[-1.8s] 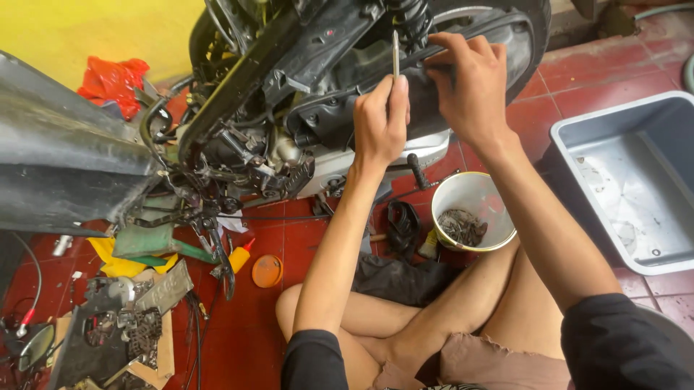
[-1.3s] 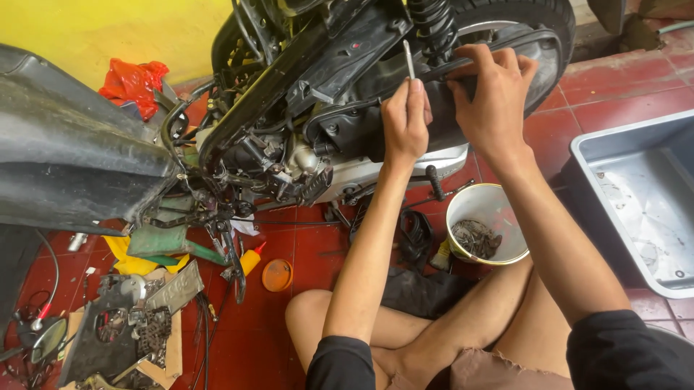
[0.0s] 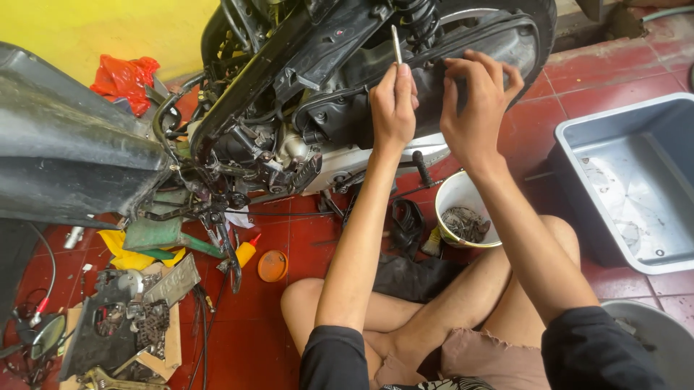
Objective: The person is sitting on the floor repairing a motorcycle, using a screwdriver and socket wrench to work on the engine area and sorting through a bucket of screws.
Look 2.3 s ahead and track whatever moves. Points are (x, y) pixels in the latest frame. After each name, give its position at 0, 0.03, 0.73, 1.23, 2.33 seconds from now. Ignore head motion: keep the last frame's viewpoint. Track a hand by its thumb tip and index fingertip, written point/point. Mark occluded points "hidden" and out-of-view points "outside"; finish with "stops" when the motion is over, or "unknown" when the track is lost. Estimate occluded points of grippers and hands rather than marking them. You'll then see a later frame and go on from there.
metal screwdriver: (399, 63) (399, 62) (477, 114) (455, 108) (449, 108)
left hand: (401, 69)/(412, 92) (401, 68)/(413, 92) (461, 119)/(420, 43) (455, 111)/(418, 48) (455, 115)/(425, 62)
right hand: (453, 80)/(446, 75) (455, 83)/(449, 80) (480, 123)/(478, 108) (456, 113)/(455, 100) (450, 110)/(447, 101)

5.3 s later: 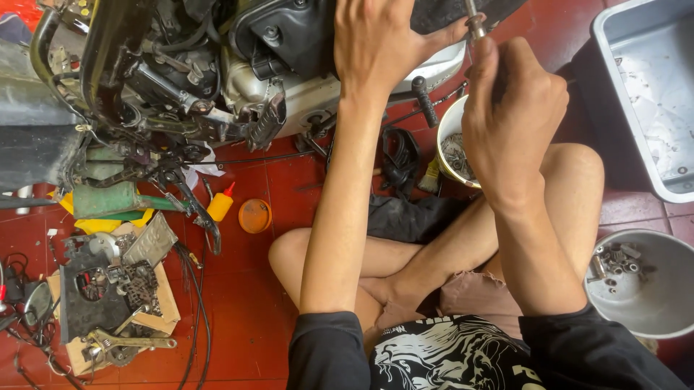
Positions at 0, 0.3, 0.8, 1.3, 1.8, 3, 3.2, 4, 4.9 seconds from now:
metal screwdriver: (477, 30) (475, 36) (480, 27) (480, 16) (477, 11) (475, 4) (482, 9) outside outside
right hand: (485, 40)/(487, 81) (468, 52)/(487, 49) (490, 35)/(472, 61) (478, 27)/(485, 27) (491, 11)/(462, 43) outside/(466, 32) (473, 11)/(463, 48) outside/(460, 28) outside/(459, 30)

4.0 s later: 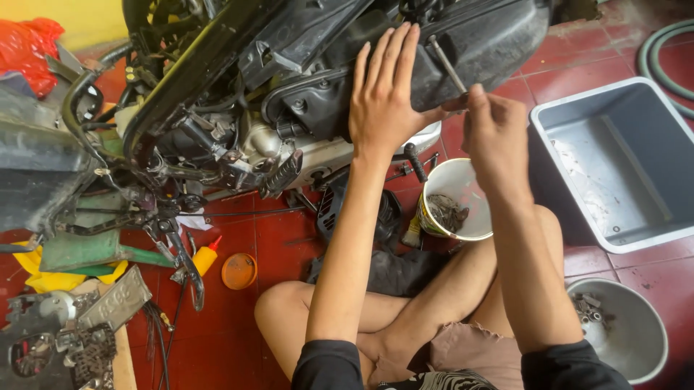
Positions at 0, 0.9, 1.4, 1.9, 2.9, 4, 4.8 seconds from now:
metal screwdriver: (463, 92) (459, 90) (450, 100) (459, 98) (451, 94) (456, 91) (449, 75)
left hand: (464, 108)/(415, 29) (461, 106)/(415, 29) (459, 107)/(415, 30) (459, 109)/(415, 32) (453, 96)/(414, 31) (458, 106)/(415, 31) (461, 100)/(414, 30)
right hand: (474, 85)/(445, 111) (469, 83)/(444, 112) (451, 102)/(453, 103) (457, 96)/(457, 101) (445, 96)/(453, 100) (449, 90)/(455, 93) (454, 74)/(460, 93)

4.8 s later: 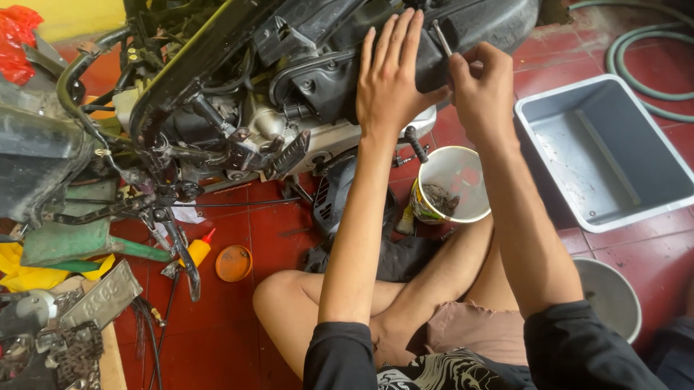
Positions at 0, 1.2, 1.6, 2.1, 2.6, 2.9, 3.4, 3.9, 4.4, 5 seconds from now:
metal screwdriver: (451, 58) (453, 48) (451, 44) (448, 48) (458, 70) (455, 60) (464, 72) (456, 86) (469, 84) (463, 84)
left hand: (460, 84)/(418, 15) (463, 86)/(420, 14) (453, 74)/(421, 16) (456, 72)/(419, 18) (456, 79)/(443, 44) (454, 63)/(464, 54) (462, 65)/(469, 56) (463, 67)/(474, 59) (470, 68)/(473, 56) (455, 60)/(467, 56)
right hand: (455, 57)/(460, 76) (459, 59)/(465, 58) (459, 52)/(463, 58) (459, 66)/(461, 52) (457, 81)/(467, 57) (457, 88)/(470, 64) (476, 109)/(465, 115) (451, 130)/(454, 132) (465, 131)/(460, 133) (472, 129)/(467, 126)

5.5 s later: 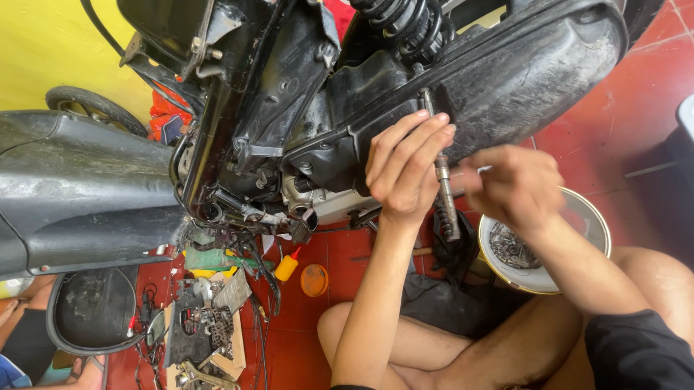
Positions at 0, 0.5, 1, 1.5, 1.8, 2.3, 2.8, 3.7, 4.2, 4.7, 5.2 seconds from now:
left hand: (442, 131)/(453, 129) (444, 122)/(441, 124) (453, 127)/(436, 134) (446, 128)/(444, 132) (442, 124)/(441, 130) (448, 129)/(431, 135) (440, 132)/(455, 132) (449, 131)/(434, 138) (449, 134)/(440, 133) (459, 132)/(435, 131) (449, 135)/(435, 135)
right hand: (452, 185)/(505, 186) (441, 227)/(432, 228) (453, 229)/(443, 229) (442, 222)/(462, 225) (442, 224)/(443, 226) (440, 224)/(432, 228) (443, 215)/(475, 219) (453, 222)/(445, 223) (439, 226)/(441, 222) (422, 217)/(425, 233) (432, 224)/(431, 225)

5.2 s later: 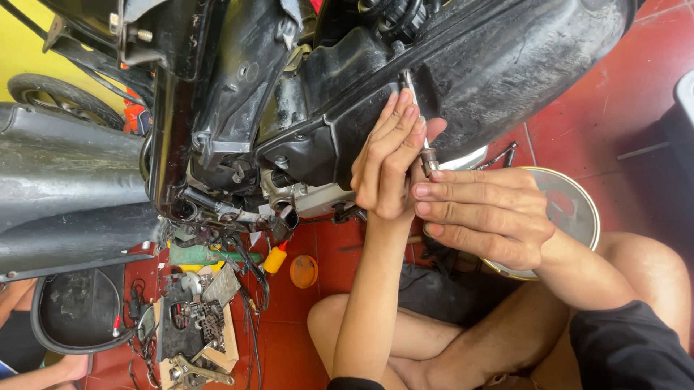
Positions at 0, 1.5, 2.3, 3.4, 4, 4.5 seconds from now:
metal screwdriver: (428, 158) (430, 153) (423, 153) (423, 148) (424, 153) (484, 257)
left hand: (439, 121)/(423, 121) (440, 115)/(420, 122) (431, 119)/(418, 116) (431, 115)/(416, 119) (424, 135)/(421, 118) (461, 135)/(405, 90)
right hand: (421, 221)/(421, 223) (423, 218)/(419, 226) (416, 214)/(407, 222) (426, 223)/(408, 216) (423, 215)/(418, 214) (513, 312)/(542, 308)

